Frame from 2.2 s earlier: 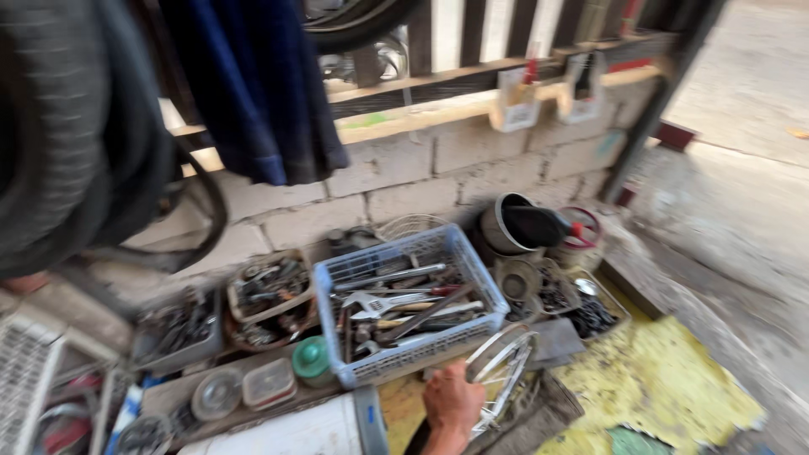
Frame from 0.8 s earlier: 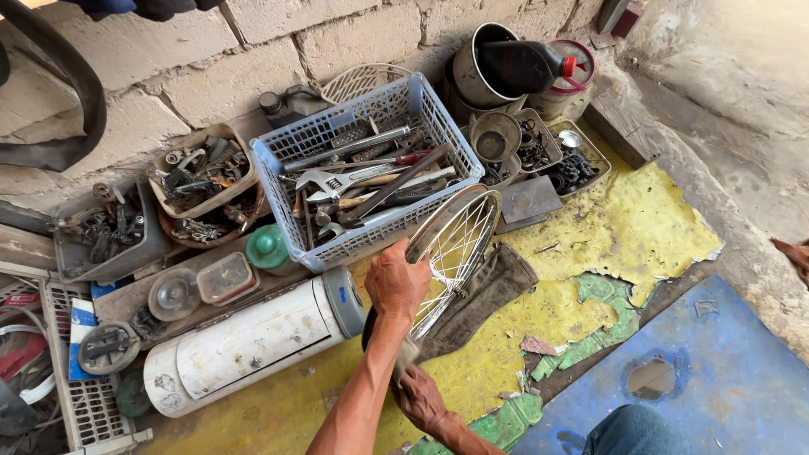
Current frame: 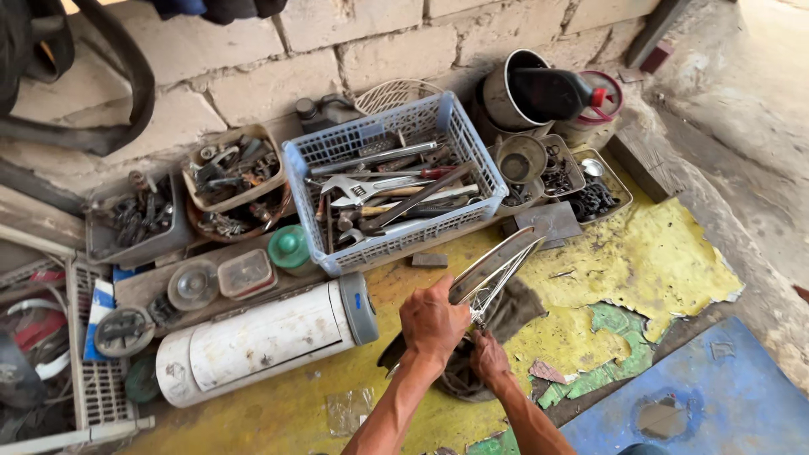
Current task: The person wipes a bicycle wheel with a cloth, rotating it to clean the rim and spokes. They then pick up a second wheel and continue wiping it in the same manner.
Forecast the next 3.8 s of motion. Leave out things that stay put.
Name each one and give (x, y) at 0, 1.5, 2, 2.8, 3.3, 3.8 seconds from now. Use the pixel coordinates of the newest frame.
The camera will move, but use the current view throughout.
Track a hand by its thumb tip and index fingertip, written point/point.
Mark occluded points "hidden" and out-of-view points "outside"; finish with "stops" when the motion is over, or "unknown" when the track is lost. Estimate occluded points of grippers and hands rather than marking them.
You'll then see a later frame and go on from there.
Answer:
small spoked bicycle wheel: (470, 297) (467, 287) (470, 289) (468, 313) (485, 284) (479, 285)
dirty brown cloth: (496, 329) (503, 340) (501, 339) (504, 345) (506, 339) (501, 335)
left hand: (461, 294)/(453, 295) (459, 277)/(444, 278) (464, 280)/(451, 283) (466, 326)/(450, 298) (476, 282)/(470, 267) (474, 292)/(469, 281)
right hand: (464, 347)/(471, 332) (425, 349)/(428, 344) (396, 374)/(402, 366) (391, 385)/(400, 384) (445, 337)/(444, 324) (427, 346)/(434, 337)

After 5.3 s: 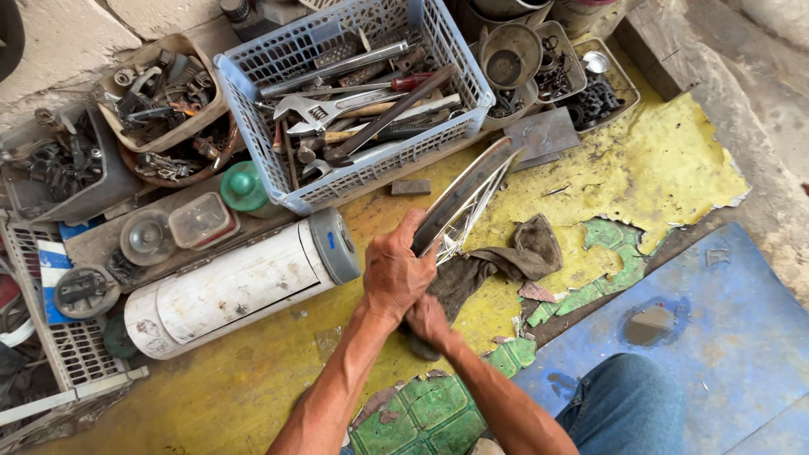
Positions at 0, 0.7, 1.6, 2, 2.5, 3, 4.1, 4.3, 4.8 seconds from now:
small spoked bicycle wheel: (449, 227) (451, 231) (456, 244) (471, 201) (459, 204) (458, 204) (454, 214) (446, 216) (414, 238)
left hand: (439, 233)/(430, 218) (444, 238)/(433, 228) (466, 238)/(454, 224) (468, 206)/(451, 199) (445, 213)/(436, 208) (444, 216)/(430, 201) (435, 237)/(422, 228) (423, 245)/(412, 239) (411, 220)/(400, 217)
right hand: (400, 301)/(399, 300) (398, 317)/(391, 324) (377, 311)/(386, 303) (424, 275)/(421, 266) (410, 276)/(406, 280) (406, 286)/(403, 281) (387, 304)/(386, 310) (390, 300)/(394, 306) (404, 292)/(401, 279)

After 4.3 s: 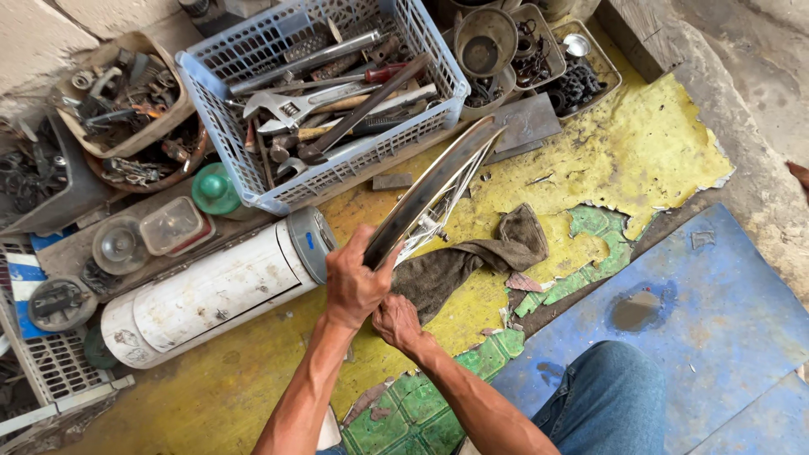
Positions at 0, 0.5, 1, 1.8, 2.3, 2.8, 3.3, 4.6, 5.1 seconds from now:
small spoked bicycle wheel: (421, 212) (387, 237) (409, 200) (425, 197) (428, 205) (428, 211) (430, 208) (427, 199) (440, 211)
dirty brown cloth: (464, 263) (459, 265) (459, 263) (464, 261) (463, 262) (465, 263) (454, 267) (480, 250) (474, 262)
left hand: (398, 244)/(387, 238) (383, 218)/(372, 216) (403, 180)/(391, 169) (420, 198)/(410, 178) (422, 213)/(417, 190) (424, 219)/(417, 195) (424, 215)/(416, 193) (427, 194)/(421, 185) (452, 209)/(447, 190)
right hand: (374, 298)/(378, 304) (388, 289)/(385, 277) (399, 283)/(392, 267) (383, 284)/(384, 274) (374, 296)/(376, 295) (362, 297)/(365, 297) (367, 312)/(361, 322) (456, 236)/(438, 221) (457, 235)/(469, 244)

